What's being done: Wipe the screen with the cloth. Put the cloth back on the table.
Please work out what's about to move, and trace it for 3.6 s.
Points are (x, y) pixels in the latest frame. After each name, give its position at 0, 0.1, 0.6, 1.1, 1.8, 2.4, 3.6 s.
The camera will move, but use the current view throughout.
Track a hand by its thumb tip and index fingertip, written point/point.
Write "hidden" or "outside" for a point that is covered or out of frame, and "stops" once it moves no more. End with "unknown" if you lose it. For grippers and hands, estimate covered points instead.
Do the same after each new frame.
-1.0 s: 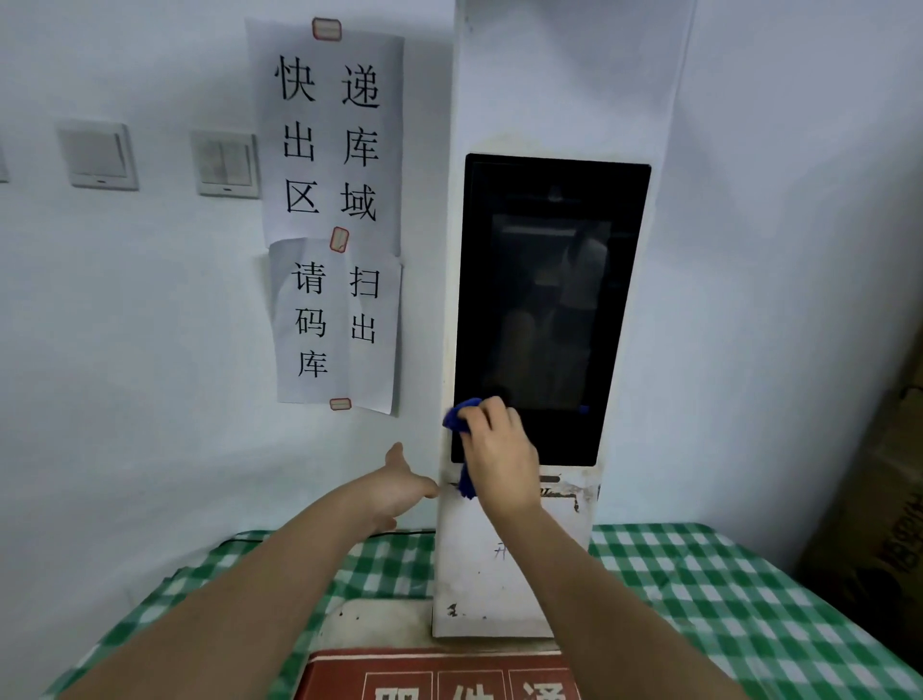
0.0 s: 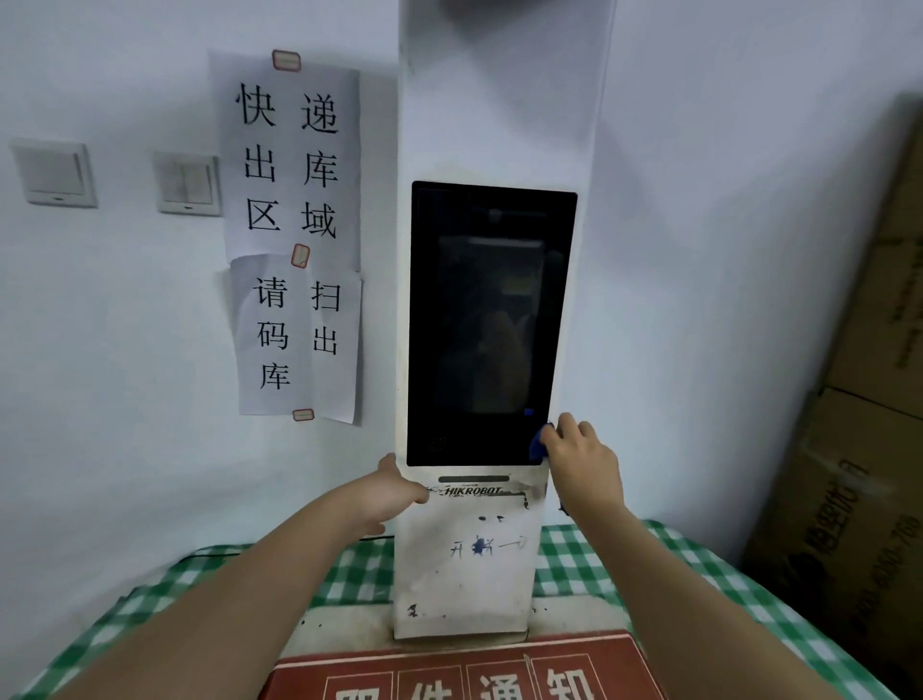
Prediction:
blue cloth: (542, 447) (553, 460) (506, 515) (530, 593) (707, 612) (700, 583) (700, 674)
left hand: (425, 490)/(395, 449) (436, 495)/(420, 465) (513, 501)/(513, 496) (520, 561)/(535, 557) (706, 562)/(711, 568) (669, 554)/(668, 552) (696, 672)/(662, 635)
right hand: (576, 496)/(555, 448) (567, 459)/(556, 437) (512, 459)/(502, 462) (541, 538)/(535, 506) (714, 548)/(715, 544) (740, 578)/(722, 568) (724, 667)/(701, 638)

